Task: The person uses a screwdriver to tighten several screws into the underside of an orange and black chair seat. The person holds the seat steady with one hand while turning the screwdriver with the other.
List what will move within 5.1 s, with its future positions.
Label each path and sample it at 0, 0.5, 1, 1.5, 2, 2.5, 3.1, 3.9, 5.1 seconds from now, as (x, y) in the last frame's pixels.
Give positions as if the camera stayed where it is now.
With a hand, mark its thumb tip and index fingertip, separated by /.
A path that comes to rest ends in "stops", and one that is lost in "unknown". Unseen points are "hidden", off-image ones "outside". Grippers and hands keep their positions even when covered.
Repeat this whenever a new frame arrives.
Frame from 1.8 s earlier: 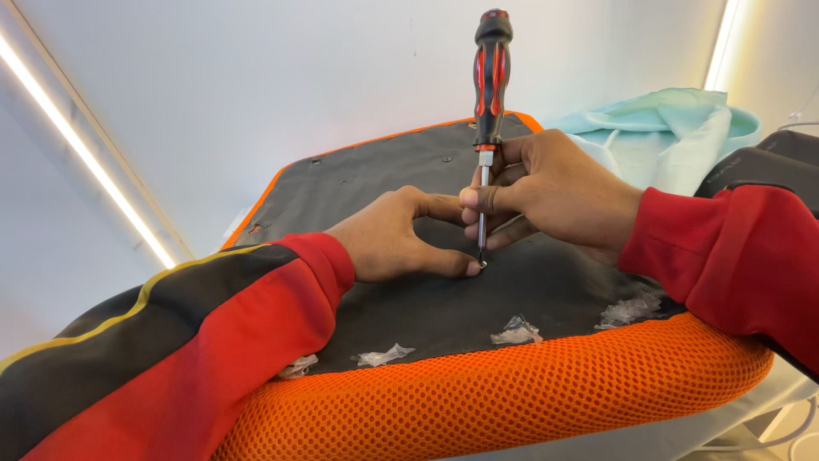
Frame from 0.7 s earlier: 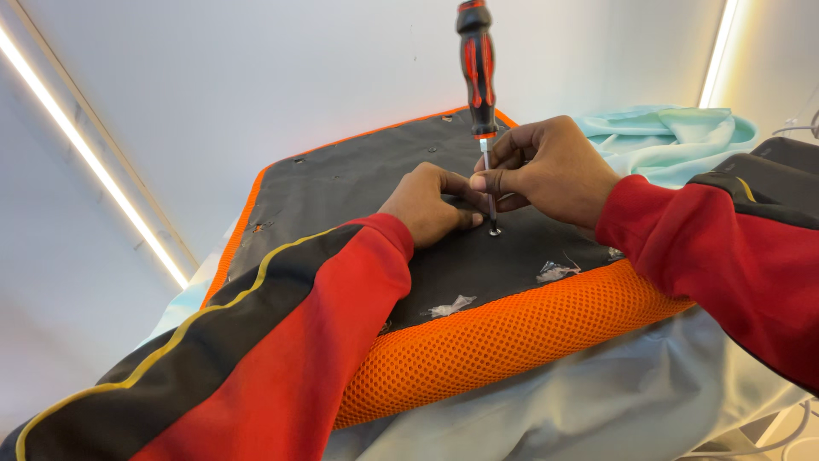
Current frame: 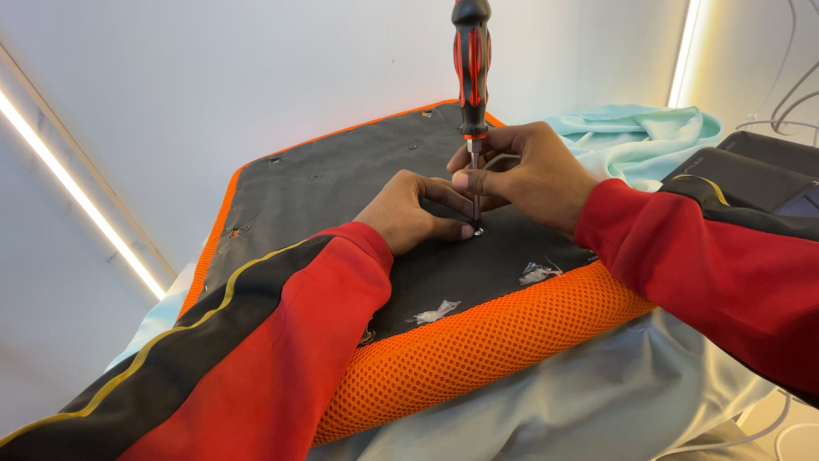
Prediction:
right hand: (460, 177)/(457, 168) (463, 179)/(461, 164) (466, 171)/(465, 152) (471, 160)/(455, 151) (471, 159)/(459, 153) (466, 162)/(464, 157) (467, 166)/(463, 152) (464, 169)/(463, 162) (463, 173)/(461, 167)

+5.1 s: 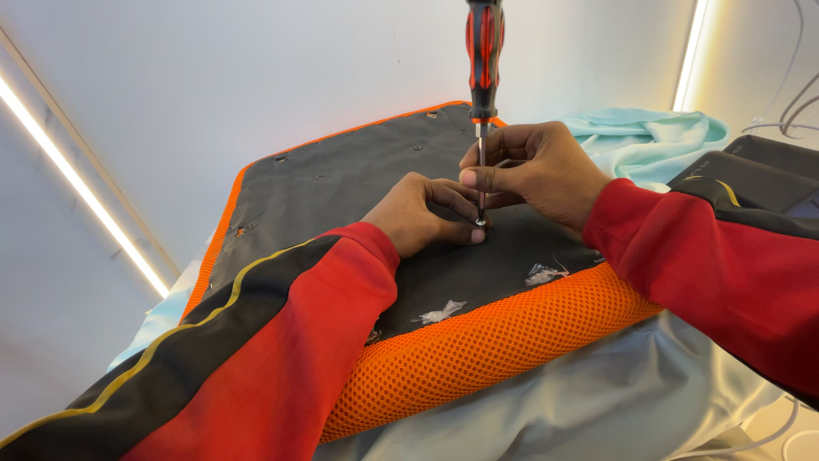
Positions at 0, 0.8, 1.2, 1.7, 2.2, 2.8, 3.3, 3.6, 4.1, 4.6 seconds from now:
red and black screwdriver: (482, 104) (468, 103) (472, 101) (480, 103) (476, 99) (480, 96) (484, 93) (482, 95) (485, 90) (455, 100)
right hand: (469, 173)/(467, 167) (471, 165)/(465, 156) (470, 163)/(466, 156) (464, 169)/(469, 163) (470, 169)/(467, 163) (478, 167)/(458, 160) (483, 166)/(463, 155) (481, 163)/(469, 149) (479, 156)/(470, 153) (469, 165)/(459, 159)

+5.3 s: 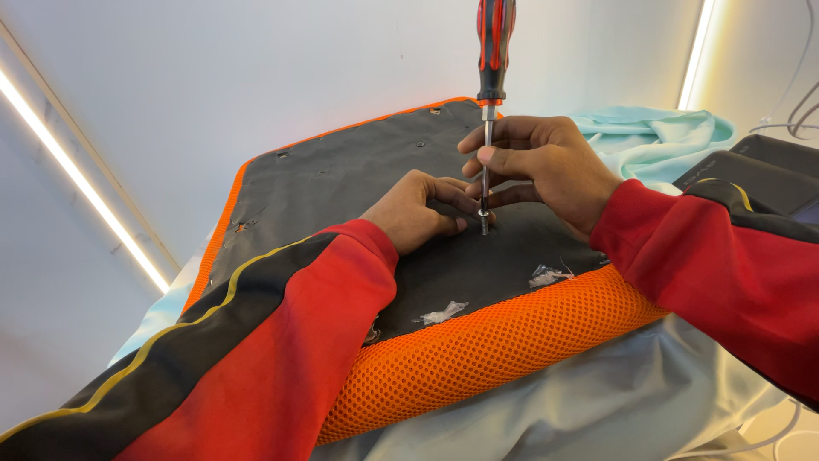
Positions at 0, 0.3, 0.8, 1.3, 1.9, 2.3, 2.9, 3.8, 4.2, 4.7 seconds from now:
red and black screwdriver: (491, 86) (490, 88) (492, 88) (496, 90) (525, 76) (509, 107) (482, 116) (505, 88) (442, 75) (420, 101)
small silver screw: (484, 222) (487, 222) (485, 219) (485, 221) (482, 202) (423, 161) (282, 207) (368, 169) (388, 228) (387, 245)
orange and black chair seat: (431, 234) (431, 234) (431, 234) (431, 234) (431, 234) (431, 234) (436, 236) (476, 221) (486, 230) (486, 230)
left hand: (459, 226)/(489, 219) (467, 240)/(490, 219) (482, 238)/(492, 224) (490, 240)/(490, 230) (495, 215)/(479, 214) (425, 172)/(418, 174) (288, 214)/(282, 217) (362, 187)/(371, 192) (383, 243)/(391, 222) (387, 252)/(386, 237)
right hand: (486, 152)/(469, 151) (479, 163)/(474, 155) (476, 159)/(470, 156) (478, 159)/(468, 154) (510, 135)/(493, 135) (497, 165)/(488, 167) (483, 176)/(482, 189) (500, 146)/(499, 159) (417, 129)/(407, 133) (403, 161)/(393, 162)

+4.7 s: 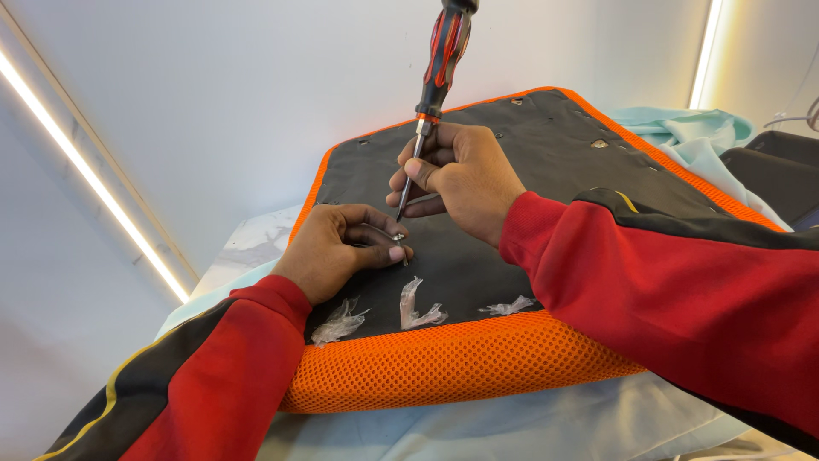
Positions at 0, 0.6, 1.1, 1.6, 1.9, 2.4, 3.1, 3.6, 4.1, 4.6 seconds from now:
red and black screwdriver: (431, 100) (395, 121) (378, 125) (359, 130) (385, 132) (374, 126) (381, 133) (356, 136) (339, 145) (370, 135)
left hand: (400, 254)/(400, 238) (403, 260)/(401, 246) (406, 253)/(406, 247) (408, 262)/(403, 245) (405, 256)/(404, 248) (404, 246)/(416, 237) (389, 246)/(390, 214) (401, 251)/(376, 175) (403, 255)/(401, 216) (404, 265)/(403, 230)
right hand: (415, 162)/(405, 163) (397, 187)/(391, 188) (396, 193)/(370, 171) (374, 204)/(376, 186) (371, 212)/(390, 195) (376, 200)/(384, 204) (379, 192)/(373, 165) (384, 201)/(364, 181) (373, 201)/(365, 200) (382, 206)/(376, 200)

